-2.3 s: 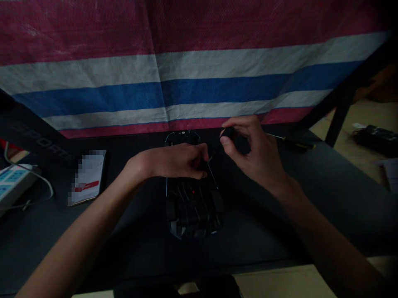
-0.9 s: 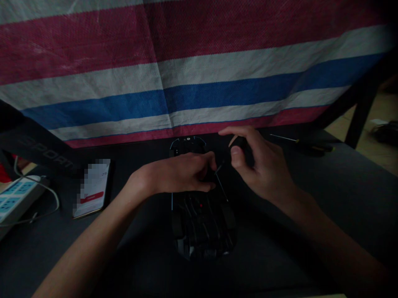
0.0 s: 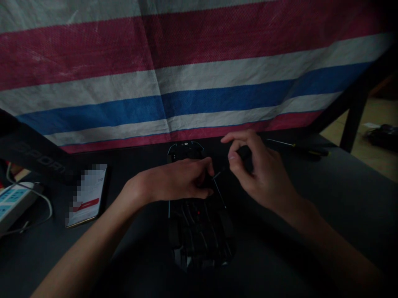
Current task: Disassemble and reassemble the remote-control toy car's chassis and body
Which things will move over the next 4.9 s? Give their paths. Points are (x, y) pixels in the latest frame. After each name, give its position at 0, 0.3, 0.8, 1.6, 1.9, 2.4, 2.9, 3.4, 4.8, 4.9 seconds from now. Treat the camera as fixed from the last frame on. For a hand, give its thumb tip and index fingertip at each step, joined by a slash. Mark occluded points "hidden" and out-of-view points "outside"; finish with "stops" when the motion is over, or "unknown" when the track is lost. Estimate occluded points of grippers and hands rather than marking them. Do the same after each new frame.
black-handled screwdriver: (234, 160) (233, 160) (235, 157) (223, 157) (222, 157) (225, 153) (222, 157) (223, 159) (224, 153) (223, 155)
left hand: (212, 196)/(211, 184) (212, 196)/(209, 185) (213, 196)/(209, 185) (212, 197)/(200, 191) stops
right hand: (229, 154)/(223, 148) (230, 155)/(224, 150) (227, 156)/(224, 155) (215, 155)/(211, 159) (217, 157)/(213, 160) (214, 152)/(214, 156) (220, 158)/(214, 159) (215, 163)/(211, 165) (215, 157)/(210, 162) (215, 160)/(208, 161)

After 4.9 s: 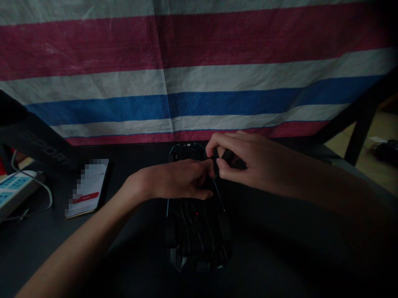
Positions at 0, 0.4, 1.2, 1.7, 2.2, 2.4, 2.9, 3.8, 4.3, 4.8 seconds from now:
black-handled screwdriver: (225, 157) (226, 154) (223, 156) (223, 156) (221, 155) (220, 156) (222, 155) (219, 154) (216, 151) hidden
left hand: (213, 198)/(200, 191) (213, 198)/(199, 191) (212, 197)/(199, 190) (212, 197)/(200, 190) (212, 197)/(201, 191) (212, 198)/(200, 192) (212, 197)/(199, 191) (212, 197)/(197, 192) (211, 197)/(198, 192) (213, 196)/(212, 186)
right hand: (217, 162)/(210, 163) (217, 157)/(211, 161) (214, 157)/(212, 161) (216, 156)/(212, 161) (215, 159)/(212, 160) (214, 160)/(210, 159) (214, 157)/(214, 161) (210, 156)/(209, 157) (208, 152)/(209, 154) (221, 165)/(209, 154)

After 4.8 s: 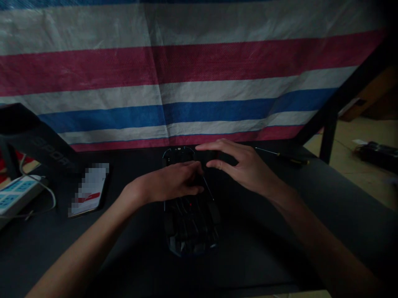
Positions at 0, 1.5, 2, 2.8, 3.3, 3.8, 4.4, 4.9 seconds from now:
black-handled screwdriver: hidden hidden (224, 180) (194, 170) (160, 169) (160, 165) (162, 163) (166, 164)
left hand: (203, 191)/(203, 183) (201, 177)/(199, 183) (212, 176)/(210, 182) (168, 166)/(165, 145) (166, 174)/(168, 149) (168, 170)/(173, 158) (167, 175)/(169, 157) (168, 173)/(170, 156)
right hand: (207, 163)/(197, 154) (205, 175)/(195, 172) (218, 164)/(208, 157) (195, 152)/(196, 159) (157, 161)/(160, 167) (151, 169)/(153, 169) (160, 169)/(155, 167) (156, 164)/(154, 167)

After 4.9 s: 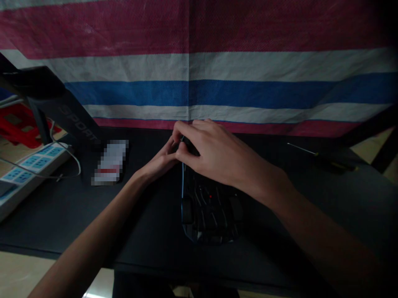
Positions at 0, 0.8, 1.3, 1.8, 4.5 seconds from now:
left hand: (185, 156)/(188, 139) (186, 155)/(188, 140) (186, 155)/(188, 141) (186, 156)/(187, 144) (185, 156)/(186, 147)

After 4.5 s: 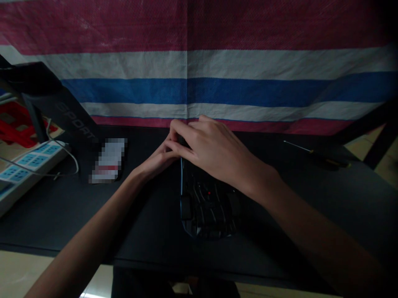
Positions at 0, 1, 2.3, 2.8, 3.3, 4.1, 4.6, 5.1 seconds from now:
left hand: (184, 154)/(185, 145) (184, 153)/(186, 137) (182, 155)/(184, 140) (183, 154)/(185, 136) (183, 155)/(185, 132) (183, 154)/(185, 140) (183, 155)/(183, 142) unknown
right hand: (172, 143)/(170, 142) (175, 143)/(173, 138) (175, 148)/(175, 144) (179, 142)/(173, 142) (178, 147)/(171, 143) (177, 148)/(172, 147) (179, 150)/(169, 145) (174, 145)/(172, 144)

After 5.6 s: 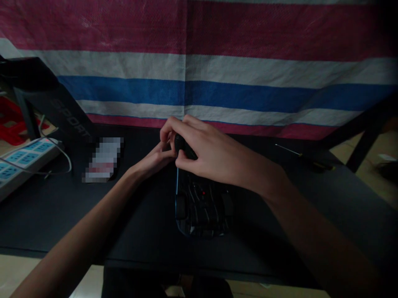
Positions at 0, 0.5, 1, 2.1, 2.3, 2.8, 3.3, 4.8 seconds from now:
black-handled screwdriver: (180, 145) (176, 142) (225, 144) hidden hidden (243, 189) hidden hidden
black toy car chassis: (201, 190) (201, 185) (204, 183) (205, 185) (205, 185) (209, 182) (205, 194) (242, 185)
blue toy car body shell: (177, 186) (177, 184) (179, 183) (181, 182) (180, 182) (182, 182) (183, 184) (193, 181)
left hand: (180, 156)/(179, 146) (179, 155)/(181, 142) (180, 157)/(185, 135) (181, 156)/(187, 137) (183, 155)/(187, 132) (184, 156)/(189, 133) (185, 163)/(189, 136) (181, 155)/(184, 135)
right hand: (183, 151)/(164, 146) (180, 150)/(168, 145) (239, 139)/(244, 125) (175, 144)/(193, 127) (176, 141)/(193, 127) (177, 136)/(193, 124) (177, 170)/(186, 138) (251, 171)/(244, 166)

